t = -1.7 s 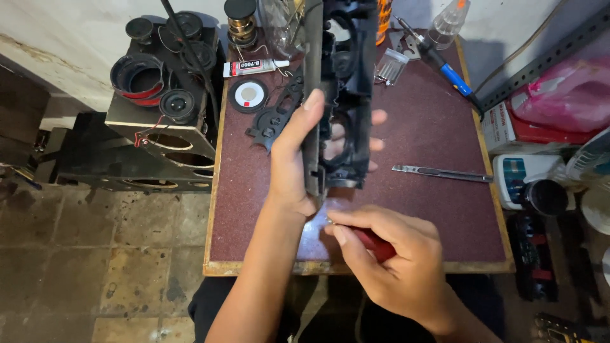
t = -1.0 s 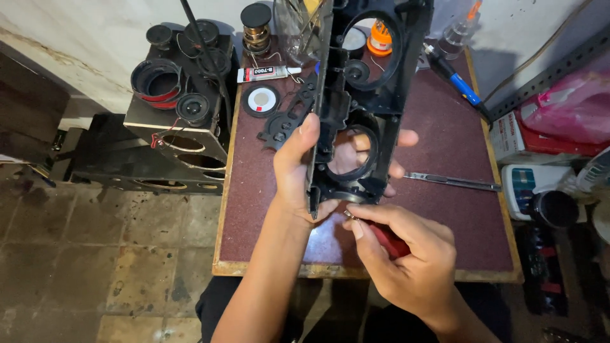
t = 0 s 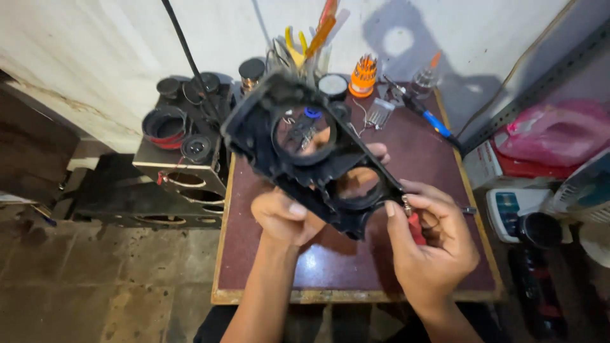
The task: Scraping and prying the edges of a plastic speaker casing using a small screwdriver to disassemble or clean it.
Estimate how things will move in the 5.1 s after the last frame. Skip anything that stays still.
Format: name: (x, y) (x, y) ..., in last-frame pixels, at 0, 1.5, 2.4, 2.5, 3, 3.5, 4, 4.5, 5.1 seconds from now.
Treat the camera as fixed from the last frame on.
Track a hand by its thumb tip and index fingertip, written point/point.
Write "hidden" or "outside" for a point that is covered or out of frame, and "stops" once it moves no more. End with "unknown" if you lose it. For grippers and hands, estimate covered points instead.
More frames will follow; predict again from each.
black plastic speaker casing: (310, 157) (349, 197) (352, 185) (351, 183) (353, 181) (355, 180) (357, 177) (354, 174) (351, 171)
small red-handled screwdriver: (415, 226) (385, 243) (351, 249) (353, 251) (355, 257) (360, 250) (365, 251) (363, 253) hidden
left hand: (300, 210)/(331, 137) (310, 189)/(322, 213) (312, 191)/(303, 216) (312, 191)/(306, 218) (315, 194)/(309, 219) (317, 193)/(311, 220) (318, 191)/(313, 221) (316, 192)/(314, 221) (315, 197)/(332, 217)
right hand: (393, 202)/(408, 202) (363, 220)/(353, 205) (331, 232)/(328, 221) (334, 233)/(328, 223) (334, 240)/(329, 231) (341, 235)/(336, 226) (343, 234)/(337, 229) (343, 232)/(340, 225) (347, 233)/(348, 231)

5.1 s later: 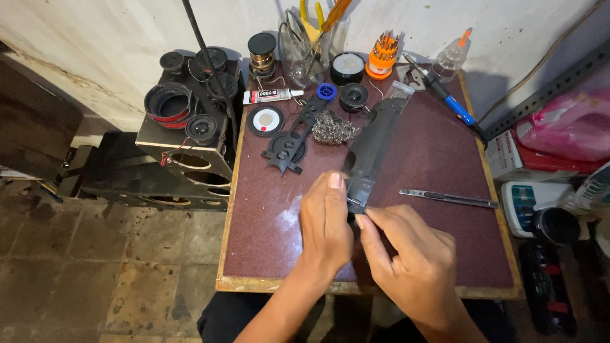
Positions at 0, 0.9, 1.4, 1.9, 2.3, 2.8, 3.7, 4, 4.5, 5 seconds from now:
left hand: (332, 179)/(348, 201) (329, 175)/(344, 206) (341, 180)/(347, 207) (329, 175)/(342, 205) (333, 176)/(343, 206) (336, 176)/(344, 206) (319, 167)/(344, 191) (322, 170)/(348, 193) (326, 171)/(349, 200) (332, 174)/(344, 206)
right hand: (365, 218)/(366, 216) (360, 216)/(370, 208) (369, 218)/(373, 224) (366, 220)/(377, 212) (363, 218)/(373, 212) (361, 221)/(368, 228) (362, 213)/(364, 203) (362, 214)/(363, 205) (361, 214)/(366, 208) (358, 215)/(363, 226)

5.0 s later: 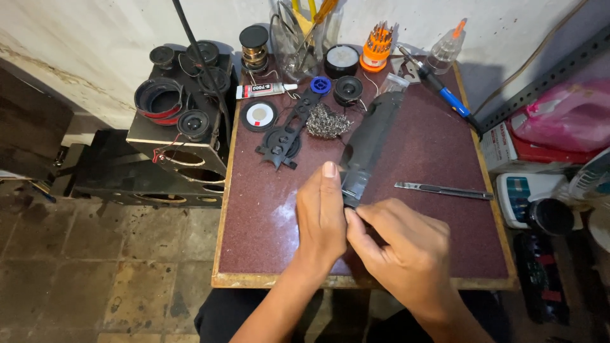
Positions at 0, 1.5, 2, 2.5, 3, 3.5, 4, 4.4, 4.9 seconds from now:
small red-handled screwdriver: hidden hidden hidden hidden (384, 213) (384, 213) (385, 214) (389, 219) (394, 224)
left hand: (326, 168)/(338, 201) (328, 169)/(342, 198) (329, 169)/(339, 199) (329, 169)/(339, 199) (327, 168)/(341, 196) (328, 169)/(342, 197) (327, 167)/(342, 197) (328, 169)/(341, 198) (313, 159)/(340, 188)
right hand: (352, 210)/(358, 220) (361, 207)/(371, 197) (362, 207)/(373, 198) (361, 205)/(371, 200) (360, 206)/(372, 195) (361, 207)/(368, 202) (359, 206)/(371, 193) (360, 203)/(368, 200) (356, 210)/(365, 200)

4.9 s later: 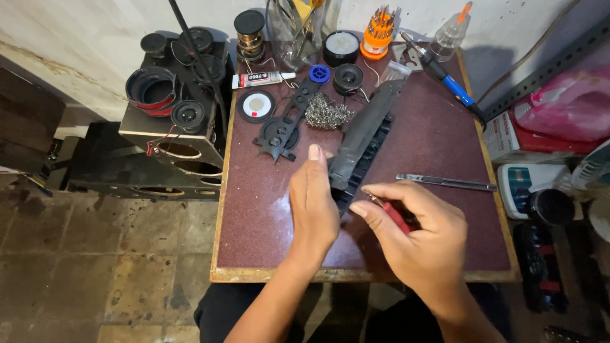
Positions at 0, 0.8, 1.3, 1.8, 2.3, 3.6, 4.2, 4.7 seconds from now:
black plastic speaker casing: (364, 145) (362, 142) (371, 143) (373, 141) stops
small red-handled screwdriver: (396, 217) (418, 211) hidden hidden hidden hidden hidden hidden
left hand: (312, 150)/(339, 180) (313, 148)/(332, 180) (331, 162)/(321, 186) (333, 163)/(326, 189) (334, 160)/(327, 188) (338, 160)/(333, 191) stops
right hand: (356, 202)/(366, 192) (384, 191)/(386, 202) (383, 180)/(379, 167) (378, 178)/(377, 166) (377, 177)/(376, 164) (378, 178)/(378, 171) stops

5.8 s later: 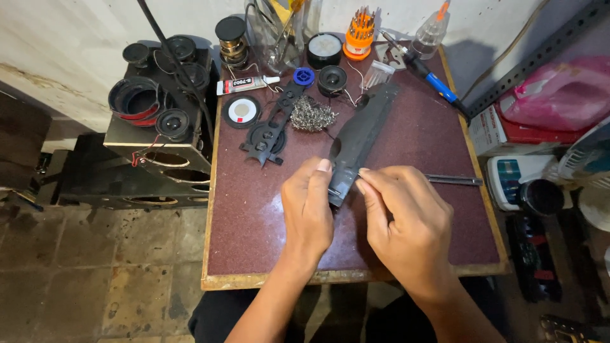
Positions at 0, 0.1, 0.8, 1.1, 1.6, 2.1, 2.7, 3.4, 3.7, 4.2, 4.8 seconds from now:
small red-handled screwdriver: hidden hidden hidden hidden hidden hidden hidden (376, 204) (376, 206) (390, 198) (387, 200)
right hand: (365, 180)/(364, 175) (364, 181)/(364, 176) (367, 174)/(364, 169) (367, 177)/(364, 170) (364, 176)/(367, 167) (362, 179)/(361, 176) (359, 184)/(356, 180) (360, 179)/(358, 186) (359, 181)/(357, 188) (369, 180)/(362, 176) (366, 183)/(361, 183)

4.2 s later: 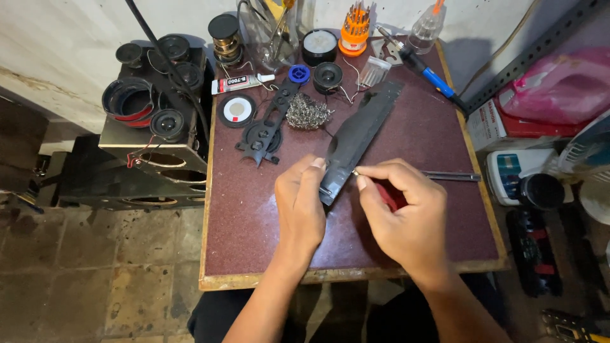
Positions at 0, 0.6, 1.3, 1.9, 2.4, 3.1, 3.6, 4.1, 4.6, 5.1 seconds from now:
black plastic speaker casing: (357, 140) (359, 141) (359, 141) (359, 141) (367, 149) (404, 155) (424, 164) (408, 156) (404, 158) (356, 169)
small red-handled screwdriver: (385, 195) (382, 198) (384, 198) (389, 210) (393, 220) (383, 228) (377, 234) (380, 230) (385, 216) (354, 239)
left hand: (318, 163)/(315, 191) (319, 164)/(317, 192) (317, 162)/(314, 190) (318, 163)/(319, 191) (308, 166)/(324, 192) (308, 175)/(326, 206) (315, 183)/(327, 209) (319, 182)/(330, 206) (317, 190)/(329, 210) (289, 210)/(300, 175)
right hand: (364, 177)/(357, 174) (361, 181)/(356, 181) (361, 176)/(357, 171) (357, 183)/(354, 181) (377, 185)/(370, 182) (348, 209)/(346, 201) (345, 218)/(348, 213) (353, 210)/(351, 208) (360, 206)/(356, 228) (317, 227)/(340, 251)

